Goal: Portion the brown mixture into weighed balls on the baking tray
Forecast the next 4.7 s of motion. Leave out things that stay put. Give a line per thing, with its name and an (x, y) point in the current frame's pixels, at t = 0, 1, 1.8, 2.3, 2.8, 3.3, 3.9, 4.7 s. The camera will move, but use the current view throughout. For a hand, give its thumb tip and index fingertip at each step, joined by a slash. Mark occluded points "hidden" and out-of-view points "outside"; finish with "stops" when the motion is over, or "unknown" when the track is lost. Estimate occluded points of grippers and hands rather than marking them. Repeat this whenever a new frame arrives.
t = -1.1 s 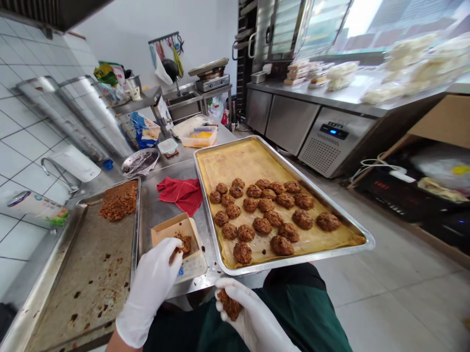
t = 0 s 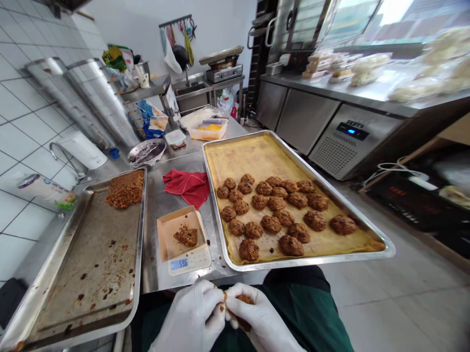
ball of brown mixture: (187, 236) (187, 236) (190, 236) (187, 241) (178, 252) (163, 260) (167, 260) (229, 161)
small lump of brown mixture: (243, 307) (241, 305) (212, 280) (197, 270) (200, 278) (200, 267) (202, 278) (183, 229)
left hand: (214, 301)/(222, 304) (180, 264)/(185, 258) (196, 239)/(196, 227) (195, 239)/(198, 236) (185, 240)/(183, 231) (165, 242)/(170, 237) (182, 249)/(178, 240) (211, 171)/(208, 165)
right hand: (225, 299)/(227, 306) (234, 287)/(229, 279) (208, 251)/(199, 266) (198, 244)/(188, 256) (198, 248)/(188, 266) (195, 240)/(193, 255) (197, 257)/(195, 269) (261, 270)/(270, 304)

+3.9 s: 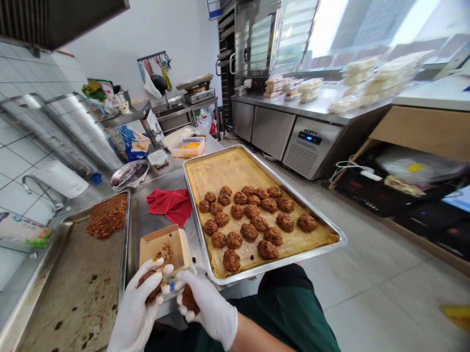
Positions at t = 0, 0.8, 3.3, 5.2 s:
ball of brown mixture: (150, 285) (206, 174) stops
small lump of brown mixture: (189, 298) (168, 246) stops
left hand: (161, 270)/(159, 261) (183, 190)/(181, 184) (108, 209)/(105, 203) (107, 210)/(105, 214)
right hand: (179, 276)/(178, 288) (233, 277)/(248, 310) unknown

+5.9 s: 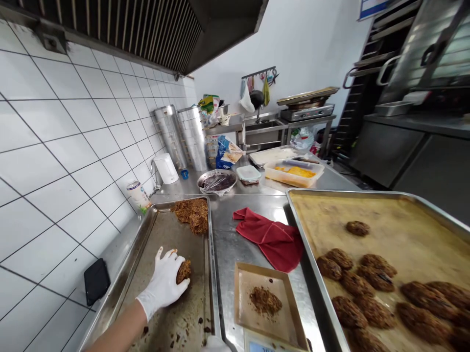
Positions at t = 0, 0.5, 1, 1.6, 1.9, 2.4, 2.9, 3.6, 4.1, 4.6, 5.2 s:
large lump of brown mixture: (183, 272) (165, 294) (166, 316) (161, 311) (166, 296) (169, 309) (172, 317) (173, 309) (165, 340) (173, 334) (170, 323)
left hand: (188, 278)/(186, 261) (168, 300)/(170, 274) (154, 310)/(151, 272) (159, 296)/(156, 284) (160, 278)/(158, 278) (169, 307)/(168, 272) (166, 320)/(167, 271) (164, 303)/(170, 275) (155, 318)/(166, 272) (173, 329)/(178, 286) (158, 330)/(165, 277)

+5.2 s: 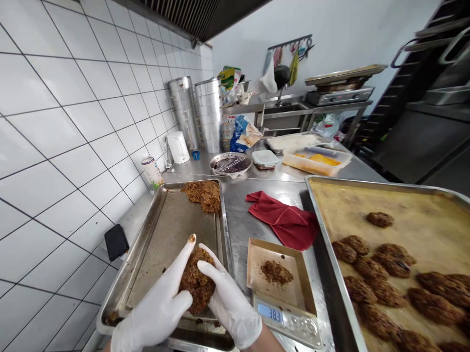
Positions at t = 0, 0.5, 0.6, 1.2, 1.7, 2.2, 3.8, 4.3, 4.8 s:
large lump of brown mixture: (197, 280) (193, 270) (192, 270) (194, 269) (198, 276) (207, 274) (204, 295) (295, 343) outside
left hand: (185, 283)/(191, 242) (179, 267)/(176, 247) (184, 264)/(177, 249) (185, 268)/(186, 244) (200, 276)/(195, 258) (199, 281)/(194, 249) (214, 292)/(214, 282) outside/(300, 313) (252, 310)/(261, 280)
right hand: (201, 263)/(200, 244) (197, 269)/(209, 241) (195, 274)/(208, 243) (208, 252)/(189, 253) (190, 274)/(195, 258) (221, 252)/(206, 244) (218, 266)/(213, 260) unknown

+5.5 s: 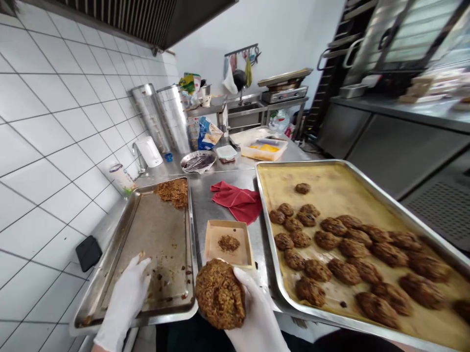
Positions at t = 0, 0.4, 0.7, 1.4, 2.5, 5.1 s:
large lump of brown mixture: (220, 294) (240, 304) (287, 322) (325, 338) (340, 321) hidden
left hand: (148, 270)/(151, 261) (242, 314)/(236, 276) (301, 342)/(294, 310) (320, 346)/(306, 290) (246, 259)/(243, 251) (302, 254)/(307, 253)
right hand: (238, 265)/(224, 258) (241, 298)/(251, 269) (287, 321)/(284, 294) (327, 351)/(334, 315) (365, 307)/(337, 282) unknown

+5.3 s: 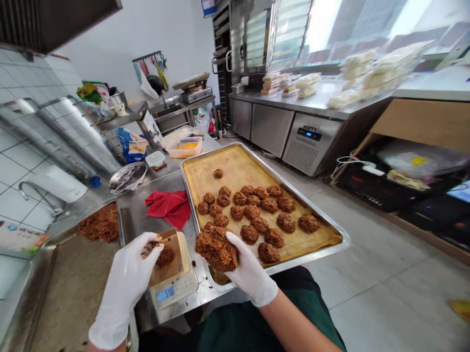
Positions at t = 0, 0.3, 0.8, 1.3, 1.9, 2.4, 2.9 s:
left hand: (161, 245)/(160, 240) (161, 248)/(165, 251) (189, 247)/(196, 245) (199, 252)/(202, 253) (201, 253)/(201, 257) (173, 237)/(177, 236) (152, 248)/(162, 242)
right hand: (228, 239)/(225, 228) (227, 238)/(221, 229) (217, 264)/(221, 235) (216, 266)/(221, 236) (217, 256)/(219, 244) (218, 263)/(222, 235) (217, 266)/(222, 235)

